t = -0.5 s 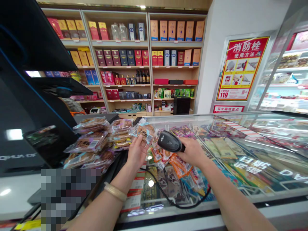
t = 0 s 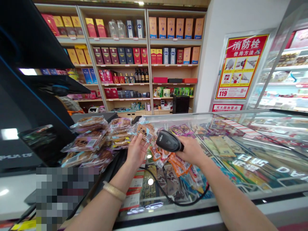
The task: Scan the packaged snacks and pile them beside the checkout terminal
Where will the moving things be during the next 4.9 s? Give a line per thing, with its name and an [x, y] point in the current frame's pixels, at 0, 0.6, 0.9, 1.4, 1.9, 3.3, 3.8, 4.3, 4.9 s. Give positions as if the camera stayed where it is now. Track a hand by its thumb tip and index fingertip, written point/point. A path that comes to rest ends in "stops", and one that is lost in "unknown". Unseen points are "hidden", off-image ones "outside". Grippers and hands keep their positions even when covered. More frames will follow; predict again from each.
black handheld barcode scanner: [169, 141] [180, 129] [180, 131] [179, 132] [177, 133] [171, 139] [166, 144] [173, 136] [180, 130]
clear snack packet with blue trim: [144, 130] [159, 139] [161, 138] [160, 137] [160, 137] hidden hidden hidden hidden
clear snack packet with purple trim: [120, 123] [120, 123] [120, 123] [120, 125] [122, 126] hidden [146, 127] [149, 128] [166, 144]
left hand: [143, 134]/[141, 134] [155, 142]/[150, 142] [155, 145]/[156, 141] [122, 131]/[116, 123] [122, 131]/[120, 130] unknown
right hand: [176, 149]/[173, 145] [182, 138]/[183, 137] [182, 139]/[182, 138] [180, 140]/[180, 136] [180, 140]/[180, 138] [176, 147]/[173, 144] [172, 152]/[168, 146] [176, 144]/[175, 141] [180, 138]/[181, 136]

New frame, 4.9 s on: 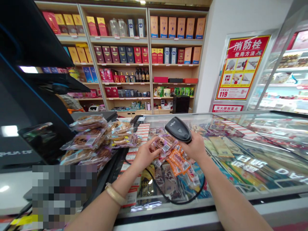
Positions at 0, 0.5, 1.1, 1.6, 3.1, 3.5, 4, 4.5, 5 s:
black handheld barcode scanner: [179, 130] [177, 131] [176, 132] [176, 132] [168, 141] [168, 141] [169, 138] [180, 129] [179, 129]
clear snack packet with blue trim: [121, 128] [122, 127] [122, 128] [125, 122] [141, 128] [143, 127] [145, 128] [163, 140] [164, 140]
left hand: [162, 150]/[159, 138] [120, 129]/[116, 121] [123, 132]/[118, 125] [120, 129]/[122, 125] [143, 134]/[132, 132] [145, 134]/[134, 133] [147, 135]/[135, 134] [156, 140]/[147, 139] [157, 143]/[158, 137]
right hand: [179, 138]/[180, 136] [178, 140]/[178, 134] [179, 140]/[180, 139] [179, 140]/[180, 140] [173, 149]/[171, 146] [173, 149]/[171, 146] [175, 147]/[173, 143] [181, 137]/[182, 136] [181, 138]/[182, 137]

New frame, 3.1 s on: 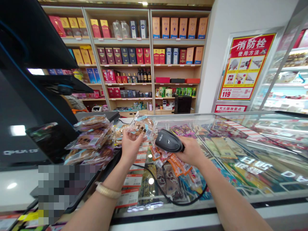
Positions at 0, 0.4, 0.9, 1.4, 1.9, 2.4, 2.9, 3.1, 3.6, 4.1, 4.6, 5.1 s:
black handheld barcode scanner: [169, 141] [169, 141] [171, 139] [181, 129] [181, 130] [180, 131] [179, 131] [179, 131] [177, 134] [167, 144] [167, 144] [185, 127]
clear snack packet with blue trim: [143, 128] [145, 127] [146, 128] [164, 140] [165, 140] [164, 140] [164, 140] [164, 140] [164, 140] hidden hidden hidden
clear snack packet with blue trim: [118, 131] [118, 131] [118, 131] [118, 131] [118, 131] [124, 132] [125, 132] [125, 132] [133, 133] [142, 131] [142, 132] [161, 136]
left hand: [144, 134]/[134, 132] [147, 135]/[136, 133] [148, 135]/[137, 134] [158, 140]/[149, 139] [159, 143]/[159, 137] [127, 132]/[118, 126] [130, 133]/[119, 127] [130, 134]/[121, 127] [132, 131]/[127, 123] [140, 132]/[133, 133] [140, 132]/[133, 134] [153, 135]/[148, 139]
right hand: [175, 149]/[173, 146] [175, 150]/[173, 146] [176, 147]/[174, 144] [183, 138]/[183, 136] [182, 139]/[183, 138] [181, 139]/[183, 139] [181, 140]/[181, 137] [181, 140]/[181, 137] [179, 142]/[179, 139] [174, 152]/[172, 149] [174, 152]/[172, 149] [185, 136]/[187, 137]

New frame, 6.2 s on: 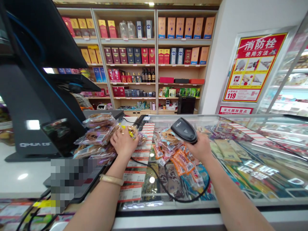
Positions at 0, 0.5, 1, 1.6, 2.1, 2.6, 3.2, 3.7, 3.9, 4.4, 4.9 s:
black handheld barcode scanner: [184, 130] [183, 132] [182, 132] [179, 135] [178, 135] [193, 127] [190, 127] [188, 129] [187, 129] [185, 130] [179, 135]
clear snack packet with yellow trim: [129, 132] [130, 131] [127, 125] [141, 124] [152, 128] [159, 129] [170, 132] stops
clear snack packet with yellow trim: hidden hidden hidden [128, 135] [128, 135] [128, 135] [128, 135] [128, 135] [130, 133] [133, 131] [136, 127]
left hand: [136, 135]/[127, 128] [137, 134]/[133, 129] [116, 124]/[117, 122] [142, 128]/[138, 127] [152, 133]/[147, 130] [154, 135]/[154, 129] [158, 139]/[166, 131] [144, 132]/[138, 121] [131, 134]/[125, 128] [134, 134]/[129, 124] [133, 130]/[127, 126]
right hand: [186, 139]/[186, 137] [183, 140]/[184, 137] [183, 140]/[185, 140] [181, 143]/[182, 142] [180, 143]/[181, 143] [189, 134]/[192, 137] [187, 135]/[189, 135] [187, 137]/[189, 138] [186, 137]/[188, 138] [184, 139]/[187, 138] [182, 144]/[182, 143]

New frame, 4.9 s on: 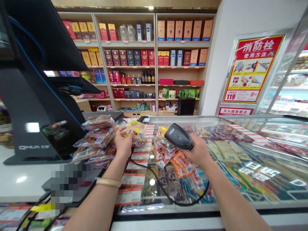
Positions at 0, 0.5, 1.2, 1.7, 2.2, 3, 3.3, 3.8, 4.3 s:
black handheld barcode scanner: [179, 137] [171, 144] [189, 129] [189, 129] [188, 130] [185, 131] [183, 133] [172, 144] [171, 145]
clear snack packet with yellow trim: [135, 129] [147, 129] [152, 129] [176, 164] [174, 167] stops
clear snack packet with purple trim: hidden hidden hidden [131, 139] [131, 139] [134, 135] [137, 134] [143, 131] [145, 130]
left hand: [133, 132]/[127, 128] [144, 132]/[136, 129] [148, 133]/[140, 128] [169, 159]/[173, 153] [150, 138]/[150, 134] [134, 137]/[128, 128] [134, 132]/[129, 128] [139, 130]/[134, 126] [140, 130]/[135, 126]
right hand: [182, 145]/[182, 144] [178, 152]/[176, 151] [187, 138]/[190, 139] [187, 137]/[190, 137] [187, 138]/[188, 138] [185, 140]/[187, 140] [183, 141]/[185, 140] [178, 152]/[177, 149] [179, 153]/[175, 150]

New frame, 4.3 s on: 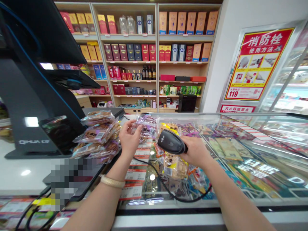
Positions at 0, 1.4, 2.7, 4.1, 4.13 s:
black handheld barcode scanner: [172, 142] [192, 125] [189, 126] [174, 141] [174, 141]
clear snack packet with purple trim: [146, 126] [183, 176] stops
clear snack packet with purple trim: hidden [136, 135] [141, 135] [148, 125] [148, 125]
left hand: [141, 126]/[136, 122] [179, 164]/[181, 156] [139, 132]/[137, 129] [148, 130]/[141, 127] [148, 130]/[141, 127]
right hand: [180, 150]/[176, 146] [189, 132]/[193, 134] [188, 135]/[190, 134] [180, 149]/[179, 148] [180, 149]/[178, 148]

